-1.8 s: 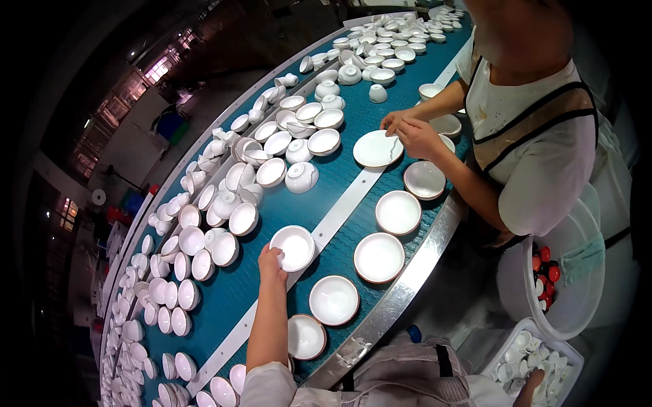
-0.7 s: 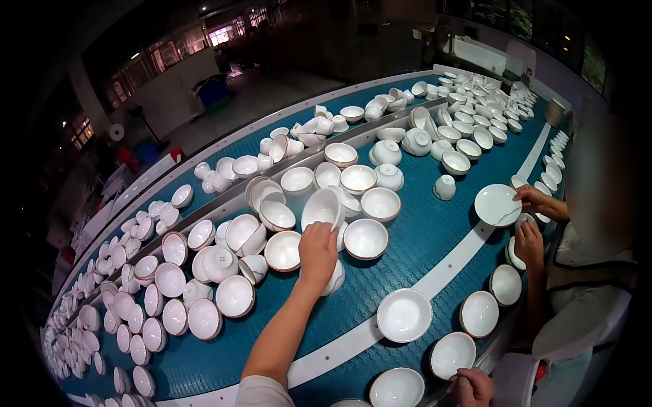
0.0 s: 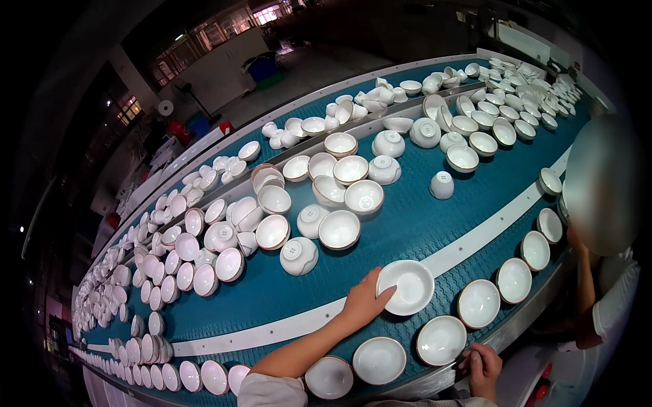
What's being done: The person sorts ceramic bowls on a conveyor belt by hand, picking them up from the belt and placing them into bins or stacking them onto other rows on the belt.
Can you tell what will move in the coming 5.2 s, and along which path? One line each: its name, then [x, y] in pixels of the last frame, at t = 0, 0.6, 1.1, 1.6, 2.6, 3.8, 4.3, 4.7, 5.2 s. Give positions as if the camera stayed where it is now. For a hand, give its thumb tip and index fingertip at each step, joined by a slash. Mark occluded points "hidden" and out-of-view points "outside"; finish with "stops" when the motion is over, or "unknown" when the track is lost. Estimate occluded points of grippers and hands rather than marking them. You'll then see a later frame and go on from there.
plain white wide-rimmed bowl: [405, 290] [433, 259] [441, 256] [441, 256] [496, 252] hidden hidden hidden hidden
plain white wide-rimmed bowl: [404, 286] [432, 255] [441, 253] [441, 253] [490, 254] hidden hidden hidden hidden
small white teacup: [441, 185] [441, 185] [447, 181] [254, 155] stops
left hand: [395, 288]/[383, 268] [435, 243]/[428, 238] [451, 200]/[447, 198] [467, 172]/[459, 176] [573, 204]/[569, 184] unknown
right hand: [475, 353]/[472, 348] [499, 331]/[497, 325] [520, 315]/[517, 311] [539, 300]/[539, 291] [594, 248]/[589, 225] unknown

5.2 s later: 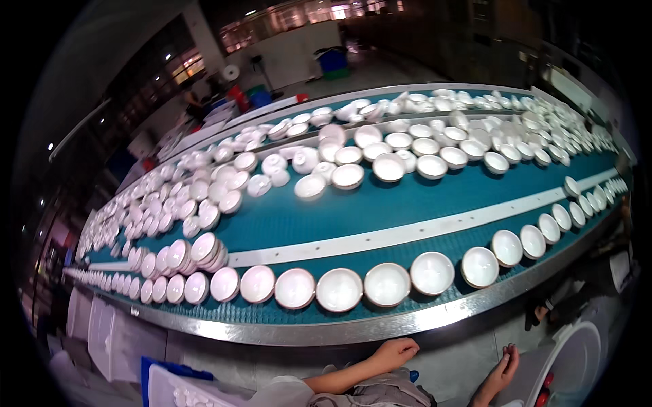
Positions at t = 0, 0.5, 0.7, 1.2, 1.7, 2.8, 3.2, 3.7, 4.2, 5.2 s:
stack of brown-rimmed bowls: [209, 252] [209, 252] [209, 252] [209, 252] [209, 252] [209, 252] [209, 252] [209, 252] [209, 252] [369, 258]
left hand: [415, 351]/[417, 348] [404, 358]/[405, 355] [404, 353]/[404, 350] [367, 358]/[370, 353] [279, 342]/[282, 340] [353, 322]/[339, 305] [327, 331]/[324, 333] [358, 325]/[353, 325] [385, 320]/[383, 322] [346, 262]/[342, 256]
right hand: [508, 356]/[513, 346] [456, 308]/[452, 301] [445, 313]/[440, 304] [400, 329]/[396, 322] [373, 336]/[366, 327] [403, 325]/[398, 317] [427, 315]/[420, 308] [447, 306]/[440, 300] [470, 300]/[463, 297] [438, 230]/[431, 210]

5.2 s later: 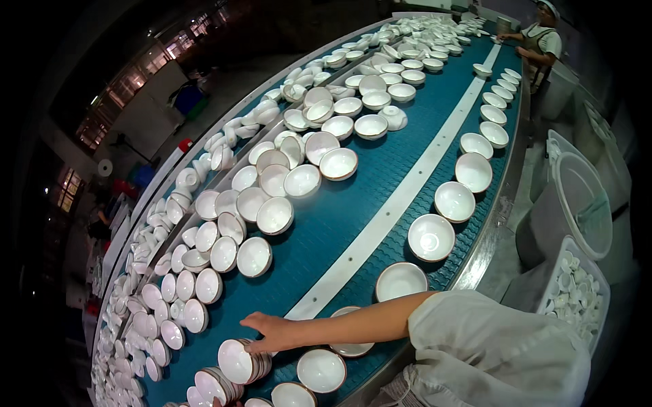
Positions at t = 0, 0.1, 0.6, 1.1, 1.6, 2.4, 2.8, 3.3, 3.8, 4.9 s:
stack of brown-rimmed bowls: [243, 361] [245, 362] [302, 296] [354, 223] [368, 205] [394, 171] [382, 217] [427, 119] [457, 88] [464, 90]
stack of brown-rimmed bowls: [216, 387] [216, 387] [255, 318] [318, 257] [332, 240] [361, 200] [363, 226] [389, 179] [428, 121] [464, 63]
left hand: [214, 388]/[213, 379] [218, 381]/[213, 371] [243, 341]/[232, 336] [300, 278]/[293, 271] [325, 253]/[312, 249] [355, 205]/[341, 206] [367, 213]/[352, 214] [390, 167]/[376, 168] [428, 110]/[419, 114] [457, 59]/[449, 53]
right hand: [249, 351]/[242, 322] [245, 353]/[245, 325] [286, 301]/[280, 294] [356, 215]/[345, 211] [371, 196]/[358, 195] [396, 160]/[383, 161] [401, 166]/[390, 168] [435, 103]/[431, 104] [464, 74]/[463, 77] [470, 55]/[468, 63]

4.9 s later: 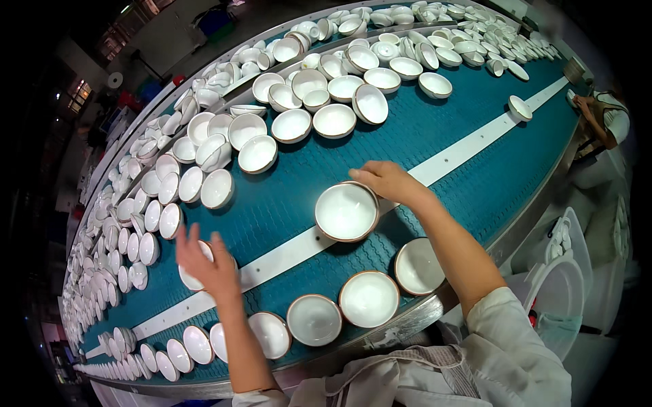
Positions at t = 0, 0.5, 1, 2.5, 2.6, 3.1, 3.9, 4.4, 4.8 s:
stack of brown-rimmed bowls: [346, 212] [410, 174] [469, 197] hidden hidden hidden hidden hidden hidden
stack of brown-rimmed bowls: [206, 267] [224, 252] [332, 162] hidden hidden hidden hidden hidden hidden
brown-rimmed white bowl: hidden hidden hidden [470, 116] [501, 131] [521, 132] [521, 132] [521, 132] hidden
brown-rimmed white bowl: hidden hidden hidden [478, 98] [514, 114] [532, 127] stops
brown-rimmed white bowl: hidden hidden hidden [493, 50] [493, 50] [489, 49] [538, 113] stops
brown-rimmed white bowl: hidden hidden hidden [312, 202] [312, 202] [312, 202] [408, 134] [534, 110] [539, 101]
brown-rimmed white bowl: hidden hidden hidden [464, 47] [464, 47] [464, 47] [464, 47] [474, 58] [539, 90]
left hand: [216, 237]/[194, 225] [215, 249]/[210, 248] [417, 218]/[400, 198] [469, 150]/[464, 146] [501, 164]/[497, 158] [434, 115]/[422, 100] [425, 133]/[421, 139] [543, 127]/[539, 125] [459, 63]/[452, 55]
right hand: [351, 174]/[359, 178] [421, 150]/[420, 151] [470, 181]/[473, 188] [480, 119]/[479, 120] [514, 138]/[514, 138] [483, 62]/[482, 57] [509, 75]/[507, 70] [480, 70]/[481, 70] [543, 101]/[540, 97]

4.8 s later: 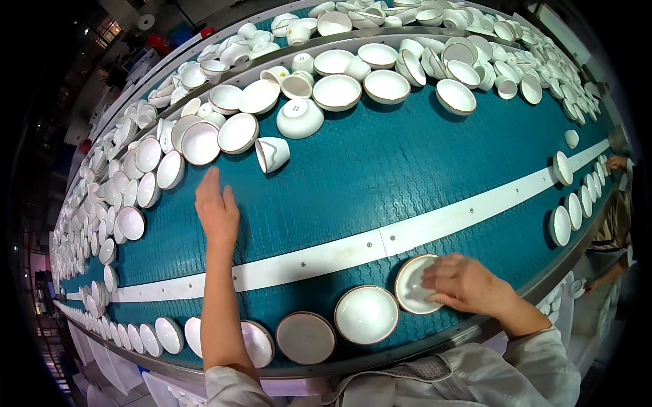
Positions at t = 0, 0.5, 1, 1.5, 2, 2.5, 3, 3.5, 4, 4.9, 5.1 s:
brown-rimmed white bowl: [237, 133] [242, 189] [457, 254] [419, 305] [419, 305] [419, 305] [419, 305] hidden hidden hidden hidden
brown-rimmed white bowl: [386, 86] [404, 102] [532, 231] [513, 259] [513, 259] [513, 259] [513, 259] hidden hidden hidden hidden
brown-rimmed white bowl: [455, 97] [455, 97] [455, 97] [459, 101] [510, 177] [505, 158] [505, 158] hidden hidden hidden hidden
small white cup: hidden hidden hidden hidden [267, 82] [420, 141] [487, 163] [506, 169] [554, 268] hidden hidden
small white cup: hidden hidden hidden hidden [290, 97] [441, 197] [506, 203] [532, 257] [550, 321] hidden hidden
small white cup: hidden hidden hidden [354, 75] [354, 75] [354, 75] [354, 75] [405, 89] hidden hidden hidden
left hand: [228, 186]/[220, 171] [265, 198]/[257, 203] [452, 288]/[455, 278] [454, 251]/[457, 222] [289, 93]/[280, 81] [429, 187]/[437, 171] [470, 120]/[457, 135] [403, 108]/[402, 92] [182, 260]/[164, 244] [164, 297]/[153, 292] [138, 320]/[122, 318]
right hand: [433, 297]/[431, 286] [384, 130]/[387, 123] [519, 265]/[523, 262] [471, 125]/[472, 116] [515, 206]/[516, 196] [436, 144]/[420, 142] [505, 192]/[502, 187] [500, 156]/[491, 127] [547, 302]/[555, 284] unknown

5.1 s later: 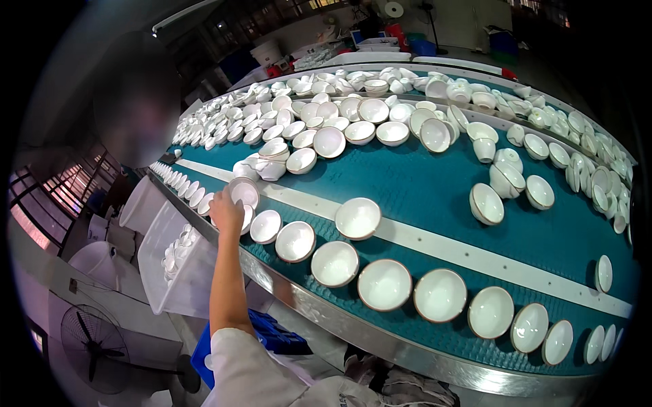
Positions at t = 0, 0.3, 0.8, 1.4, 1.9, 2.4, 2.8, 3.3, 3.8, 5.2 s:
stack of brown-rimmed bowls: [242, 194] [250, 204] [275, 162] hidden hidden hidden hidden hidden hidden hidden
plain white wide-rimmed bowl: hidden hidden [463, 120] [469, 131] [539, 192] [541, 230] [541, 230] [541, 230] hidden hidden
white cup with yellow mark: hidden hidden [417, 104] [417, 104] [422, 116] [484, 161] [516, 172] [573, 180] [594, 232] hidden
small white cup: hidden hidden hidden hidden hidden [454, 150] [495, 159] [511, 148] [573, 197] hidden
left hand: [241, 203]/[228, 187] [245, 194]/[238, 195] [271, 157]/[271, 167] [440, 138]/[444, 125] [423, 110]/[417, 111] [476, 160]/[468, 160] [503, 152]/[499, 160] [513, 156]/[505, 148] [563, 173]/[563, 180] unknown

